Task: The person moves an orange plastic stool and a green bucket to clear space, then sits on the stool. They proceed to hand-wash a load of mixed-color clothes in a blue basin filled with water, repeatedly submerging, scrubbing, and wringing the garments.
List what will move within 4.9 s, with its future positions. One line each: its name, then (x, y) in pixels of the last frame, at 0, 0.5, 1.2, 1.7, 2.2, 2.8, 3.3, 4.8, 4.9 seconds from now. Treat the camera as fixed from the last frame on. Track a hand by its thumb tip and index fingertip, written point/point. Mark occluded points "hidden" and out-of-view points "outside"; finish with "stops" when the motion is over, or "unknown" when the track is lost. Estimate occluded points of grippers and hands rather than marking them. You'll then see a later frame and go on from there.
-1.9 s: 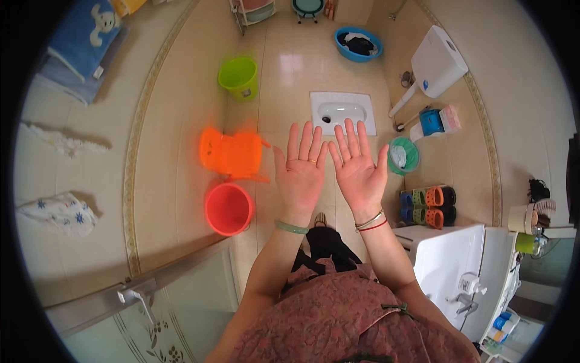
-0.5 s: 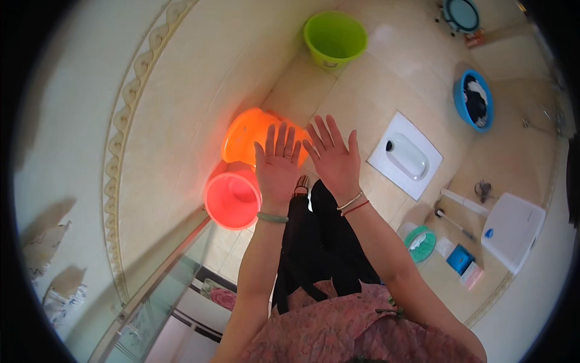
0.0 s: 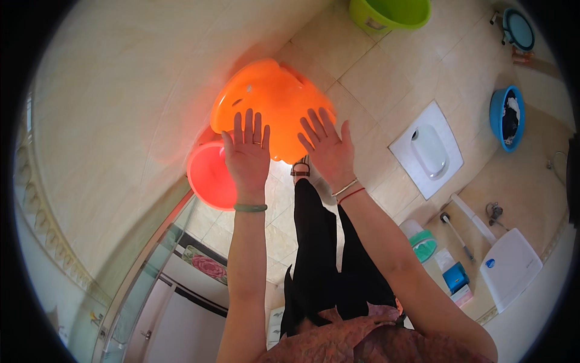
orange plastic stool with backrest: (270, 109) (270, 109) (270, 109) (273, 108) (273, 107) (383, 96) (495, 71) (493, 34) (492, 34)
left hand: (222, 131)/(240, 112) (195, 97)/(208, 85) (254, 132)/(247, 128) (259, 128)/(248, 124) (262, 126)/(251, 122) (349, 120)/(337, 115) (468, 87)/(456, 79) (486, 42)/(477, 37) (485, 42)/(476, 37)
right hand: (348, 121)/(319, 110) (348, 138)/(333, 130) (345, 132)/(338, 128) (334, 116)/(334, 114) (339, 115)/(335, 113) (446, 123)/(439, 120) (519, 131)/(511, 128) (510, 76)/(501, 70) (510, 76)/(501, 70)

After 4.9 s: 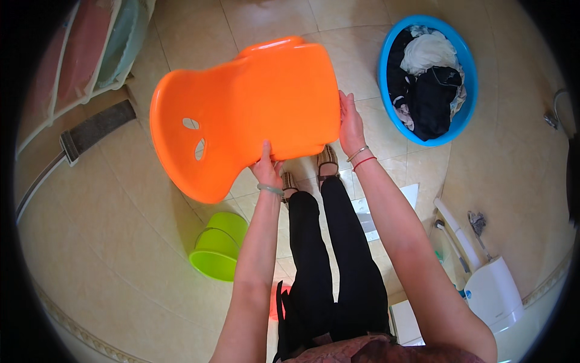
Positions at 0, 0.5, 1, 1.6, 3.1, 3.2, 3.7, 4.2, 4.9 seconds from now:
orange plastic stool with backrest: (247, 111) (245, 112) (236, 121) stops
lime green bucket: (218, 248) (218, 248) (218, 248) (218, 248) (230, 256) (241, 259) (345, 266) (401, 252) (430, 218)
left hand: (265, 142)/(257, 143) (265, 141)/(260, 140) (248, 205)/(271, 187) (226, 277)/(232, 260) (214, 276)/(218, 267) (217, 279)/(221, 269) (280, 285)/(276, 259) (372, 251)/(360, 225) (423, 207)/(409, 192)
right hand: (353, 95)/(336, 91) (354, 96)/(338, 93) (339, 189)/(306, 172) (266, 256)/(248, 252) (265, 249)/(265, 241) (282, 256)/(283, 247) (351, 275)/(355, 268) (370, 269)/(375, 265) (392, 237)/(394, 234)

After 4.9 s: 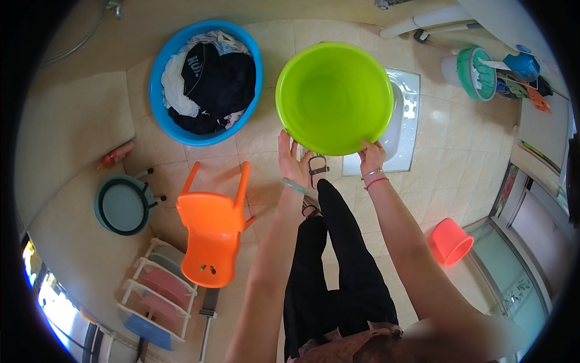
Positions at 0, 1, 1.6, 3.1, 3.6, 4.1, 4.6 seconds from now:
orange plastic stool with backrest: (213, 231) (213, 231) (213, 231) (213, 231) (213, 231) (213, 229) (222, 242)
lime green bucket: (334, 98) (333, 85) (322, 84) stops
blue laundry basin: (207, 83) (207, 83) (207, 83) (217, 108) (217, 117) (215, 111) (215, 111)
left hand: (280, 138)/(284, 131) (267, 112)/(281, 107) (214, 145)/(228, 133) (207, 162)/(221, 151) (215, 171)/(228, 166) (195, 189)/(188, 186) (209, 210)/(204, 207)
right hand: (363, 140)/(366, 133) (358, 129)/(360, 124) (341, 144)/(330, 144) (270, 132)/(258, 137) (266, 149)/(262, 155) (236, 206)/(240, 195) (248, 225)/(250, 219)

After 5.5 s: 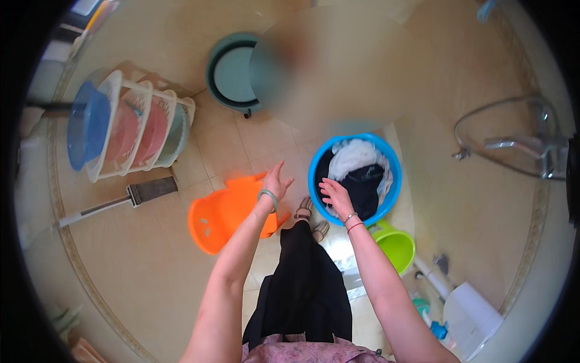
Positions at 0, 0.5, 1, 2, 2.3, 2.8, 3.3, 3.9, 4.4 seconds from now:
teal collapsible basin: (237, 74) (237, 74) (242, 74) (267, 64) stops
left hand: (289, 180)/(279, 161) (243, 112)/(225, 113) (233, 105)/(220, 111) (242, 102)/(229, 102) (284, 117)/(281, 116) (357, 155)/(355, 163) (364, 169)/(363, 176) (352, 173)/(349, 177) (349, 169)/(345, 171)
right hand: (323, 184)/(321, 180) (296, 98)/(297, 96) (279, 75)/(289, 69) (307, 88)/(314, 89) (332, 115)/(335, 117) (380, 183)/(371, 179) (376, 211)/(369, 200) (356, 215)/(350, 203) (351, 200)/(342, 191)

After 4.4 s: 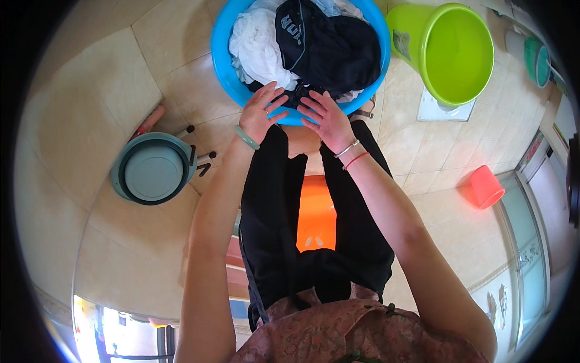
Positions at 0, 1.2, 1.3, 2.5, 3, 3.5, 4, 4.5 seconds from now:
orange plastic stool with backrest: (316, 213) (316, 213) (316, 213) (316, 213) (316, 213) (309, 200) (304, 190) (317, 169)
lime green bucket: (446, 53) (446, 53) (446, 53) (446, 53) (446, 53) (446, 53) (446, 53) (476, 60)
left hand: (269, 88)/(275, 82) (254, 28)/(264, 17) (255, 29)/(265, 17) (271, 114)/(270, 93) (280, 99)/(271, 77) (292, 154)/(289, 144) (299, 204)/(306, 190) (458, 74)/(450, 50)
right hand: (328, 91)/(311, 92) (317, 27)/(303, 24) (317, 28)/(303, 26) (274, 128)/(267, 126) (316, 90)/(318, 79) (318, 140)/(320, 133) (324, 189)/(319, 183) (475, 91)/(474, 95)

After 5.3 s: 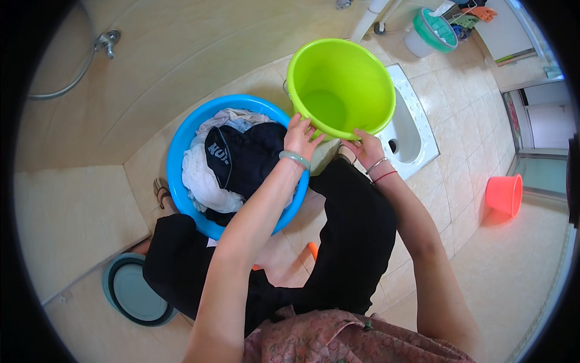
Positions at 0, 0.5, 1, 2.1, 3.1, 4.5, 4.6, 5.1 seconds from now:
lime green bucket: (340, 89) (337, 96) (334, 96) stops
black garment with lettering: (246, 156) (246, 156) (246, 156) (254, 154) (261, 164) (265, 204) stops
left hand: (309, 118)/(306, 111) (350, 168)/(344, 170) (340, 190)/(331, 189) (243, 349)/(241, 342) (228, 152)/(223, 145) (256, 209)/(251, 209) (258, 209)/(253, 209) (255, 203)/(251, 203)
right hand: (357, 130)/(354, 125) (338, 138)/(339, 144) (343, 133)/(334, 141) (243, 180)/(242, 176) (247, 157)/(243, 142) (261, 200)/(271, 201) (261, 201)/(272, 201) (258, 196)/(269, 195)

